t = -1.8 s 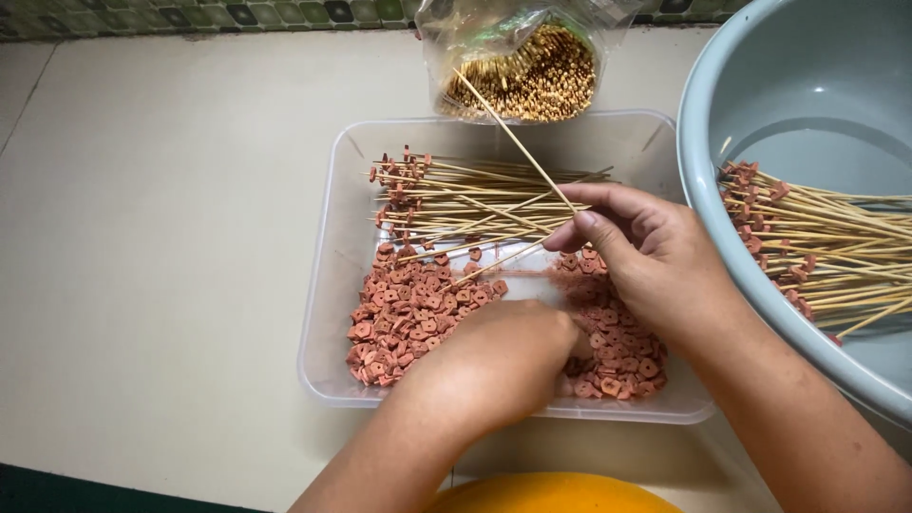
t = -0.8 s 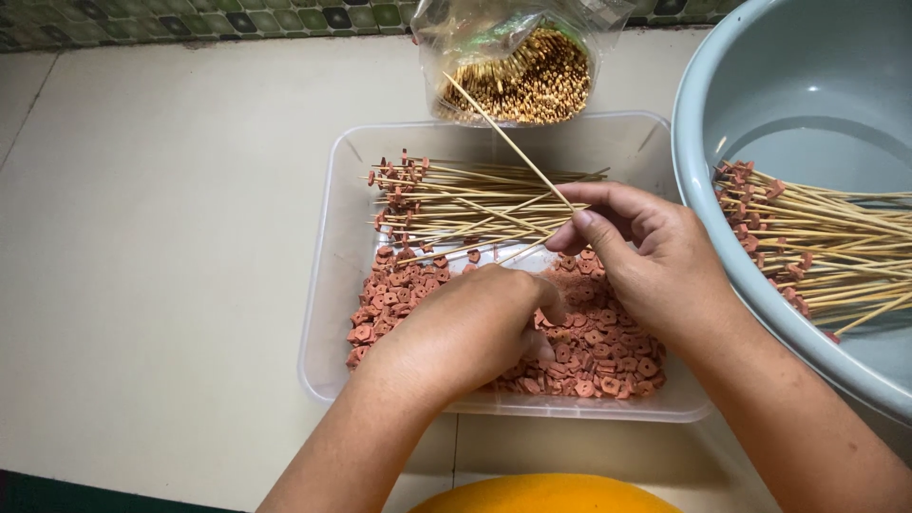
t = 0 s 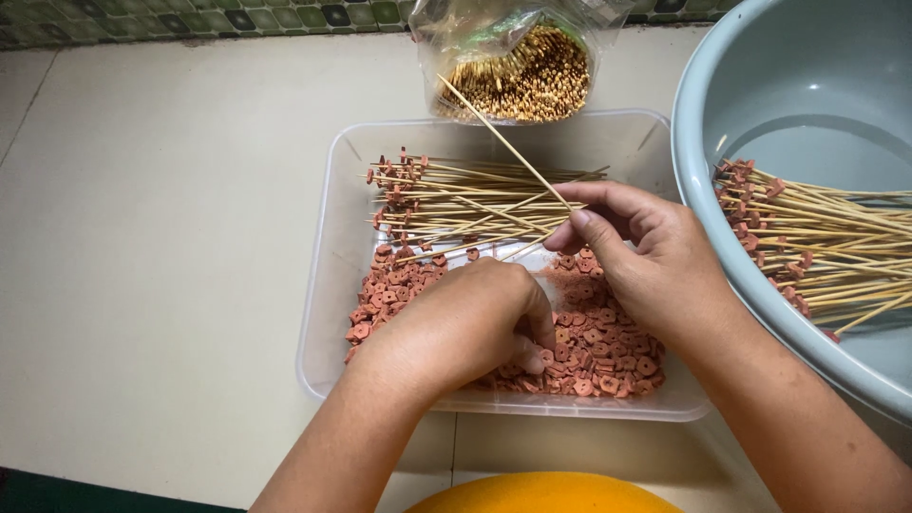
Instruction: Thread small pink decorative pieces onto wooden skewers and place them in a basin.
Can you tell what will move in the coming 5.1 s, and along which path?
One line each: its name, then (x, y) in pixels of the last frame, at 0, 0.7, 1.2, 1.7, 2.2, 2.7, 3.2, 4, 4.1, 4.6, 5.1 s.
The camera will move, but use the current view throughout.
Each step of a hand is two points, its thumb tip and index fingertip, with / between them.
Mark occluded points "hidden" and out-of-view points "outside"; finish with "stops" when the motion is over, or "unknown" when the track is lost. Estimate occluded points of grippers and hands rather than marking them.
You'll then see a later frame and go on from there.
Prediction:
wooden skewer: (516, 154) (521, 145) (508, 187) (492, 196) (496, 199) (501, 196) (506, 206) (497, 188) (496, 188) (501, 191) (499, 214)
small pink disc: hidden hidden (418, 138) (409, 143) (415, 147) (428, 148) (428, 156) (413, 134) (413, 135) (416, 146) (404, 195)
left hand: (527, 375)/(545, 359) (512, 202)/(517, 206) (411, 137)/(418, 137) (405, 143)/(409, 151) (415, 155)/(415, 145) (428, 155)/(429, 136) (397, 134)/(396, 110) (393, 131)/(401, 140) (397, 134)/(406, 138) (397, 146)/(399, 151) (394, 158)/(397, 160)
right hand: (576, 213)/(552, 191) (583, 209)/(557, 188) (566, 235)/(532, 196) (559, 244)/(523, 209) (560, 245)/(523, 211) (569, 247)/(530, 210) (556, 240)/(531, 215) (564, 238)/(534, 205) (565, 238)/(535, 207) (583, 240)/(545, 213) (595, 250)/(543, 220)

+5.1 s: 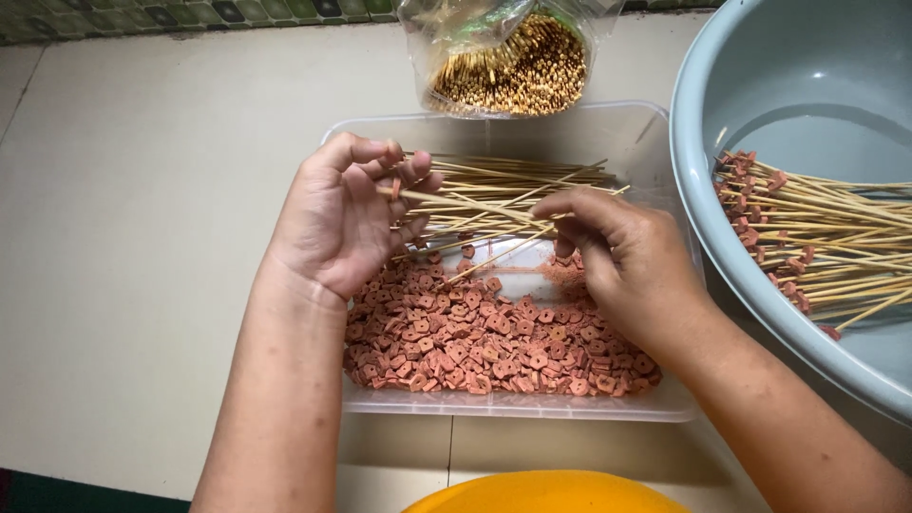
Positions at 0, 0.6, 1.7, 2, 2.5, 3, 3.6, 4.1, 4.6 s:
wooden skewer: hidden hidden hidden hidden hidden hidden hidden (529, 202) (510, 219)
left hand: (382, 152)/(386, 154) (485, 226)/(499, 207) (511, 77)/(505, 83) (555, 94)/(525, 87) (531, 59)/(518, 22) (532, 8)/(538, 27) (700, 62)/(717, 56) (455, 148)/(474, 101) (413, 195)/(442, 173)
right hand: (590, 245)/(537, 214) (567, 232)/(536, 209) (543, 248)/(518, 219) (539, 249)/(513, 220) (548, 248)/(528, 213) (551, 250)/(531, 214) (613, 194)/(687, 52) (557, 241)/(527, 214) (571, 259)/(514, 215)

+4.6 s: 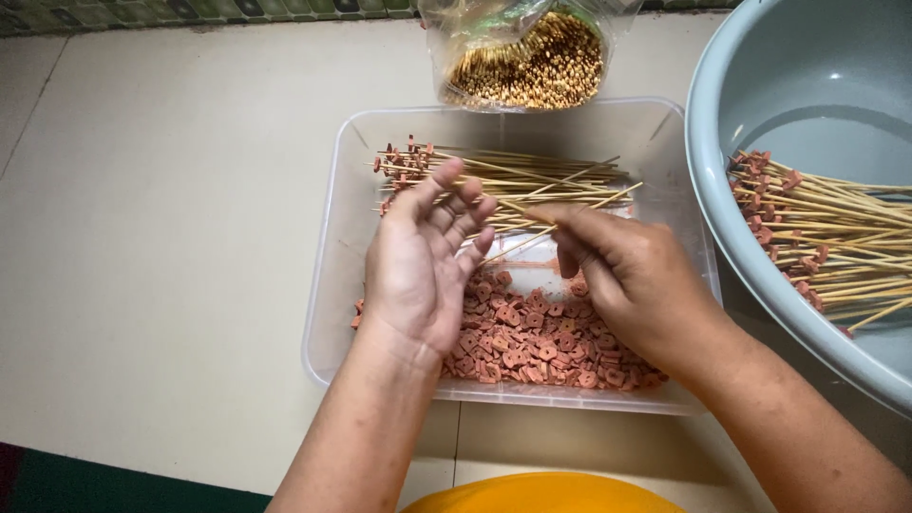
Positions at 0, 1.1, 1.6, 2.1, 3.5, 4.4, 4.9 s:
wooden skewer: (524, 212) (530, 183) (527, 183) (508, 202) (514, 208) (522, 208) (548, 147)
small pink disc: hidden hidden hidden (444, 154) hidden hidden (431, 134)
left hand: (430, 186)/(457, 166) (505, 340)/(532, 352) (515, 330)/(539, 332) (456, 148)/(467, 135) (462, 149)/(481, 170) (447, 153)/(451, 146) (461, 125)/(445, 97)
right hand: (584, 254)/(529, 208) (565, 237)/(536, 205) (560, 242)/(535, 199) (564, 258)/(519, 197) (573, 262)/(518, 198) (569, 250)/(558, 216) (565, 192)/(519, 153)

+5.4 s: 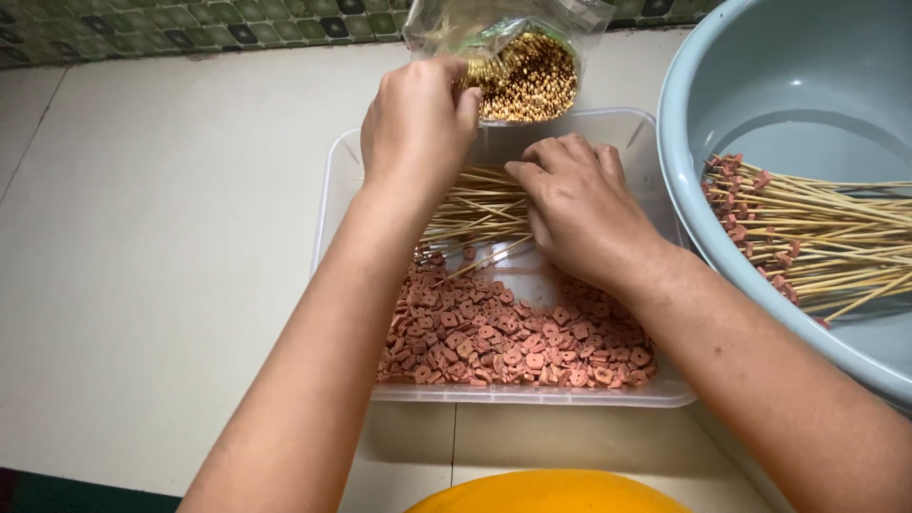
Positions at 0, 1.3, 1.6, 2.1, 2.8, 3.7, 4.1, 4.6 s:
wooden skewer: hidden (450, 124) (489, 187) (490, 191) (491, 193) (480, 205) stops
left hand: (472, 96)/(470, 82) (305, 50)/(327, 43) (486, 231)/(490, 225) (552, 332)/(528, 305) (535, 330)/(519, 300) (521, 340)/(521, 330) (515, 325)/(520, 319) (517, 334)/(525, 304)
right hand: (541, 204)/(510, 162) (516, 179)/(488, 136) (541, 239)/(521, 211) (543, 236)/(521, 207) (547, 240)/(524, 208) (546, 248)/(523, 221) stops

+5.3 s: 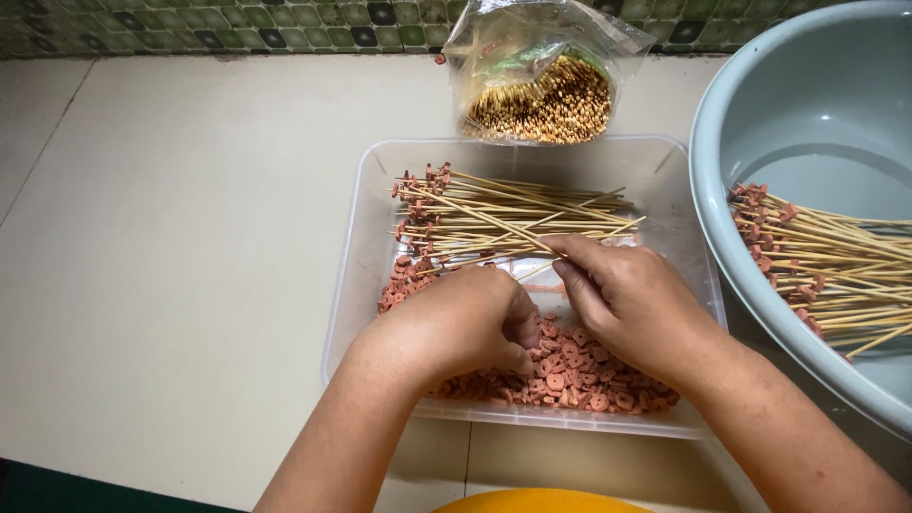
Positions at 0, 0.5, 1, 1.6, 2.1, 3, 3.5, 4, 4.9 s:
wooden skewer: (506, 225) (508, 227) (509, 226) (509, 231) (515, 230) (519, 230) (529, 219) stops
left hand: (520, 375)/(521, 361) (499, 359)/(461, 299) (475, 335)/(481, 332) (494, 319)/(503, 307) (494, 299)/(503, 294) (483, 303)/(493, 288) (504, 316)/(505, 305) (497, 313)/(493, 314) (518, 352)/(518, 348)
right hand: (565, 273)/(544, 244) (566, 275)/(543, 244) (565, 271)/(539, 238) (563, 270)/(542, 252) (566, 265)/(552, 250) (566, 264)/(562, 262) (582, 255)/(564, 239) stops

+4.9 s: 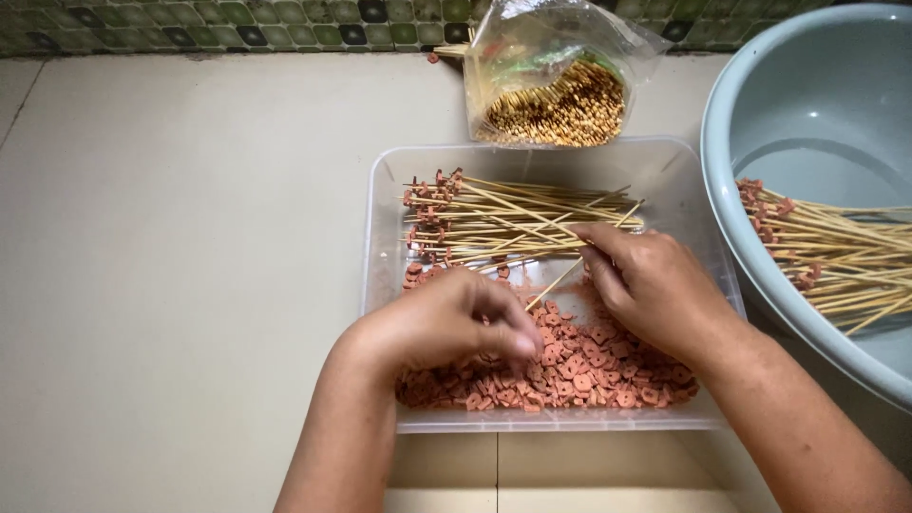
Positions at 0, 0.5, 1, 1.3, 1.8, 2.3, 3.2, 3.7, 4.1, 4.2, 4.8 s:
wooden skewer: (542, 218) (523, 224) (529, 219) (536, 216) (544, 223) (544, 229) hidden hidden hidden hidden hidden
small pink disc: hidden (457, 219) (440, 178) (443, 176) (456, 196) hidden hidden hidden hidden hidden hidden
left hand: (544, 355)/(540, 350) (461, 216)/(472, 202) (435, 180)/(428, 157) (441, 183)/(426, 151) (456, 197)/(457, 178) (490, 214)/(433, 145) (564, 140)/(510, 147) (506, 95)/(511, 98) (527, 83)/(528, 98) (533, 79)/(528, 95) (552, 128)/(558, 131)
right hand: (592, 254)/(571, 238) (582, 261)/(550, 222) (590, 260)/(554, 217) (591, 260)/(555, 215) (590, 250)/(566, 222) (588, 255)/(566, 228) (597, 238)/(574, 198) (596, 246)/(570, 207) stops

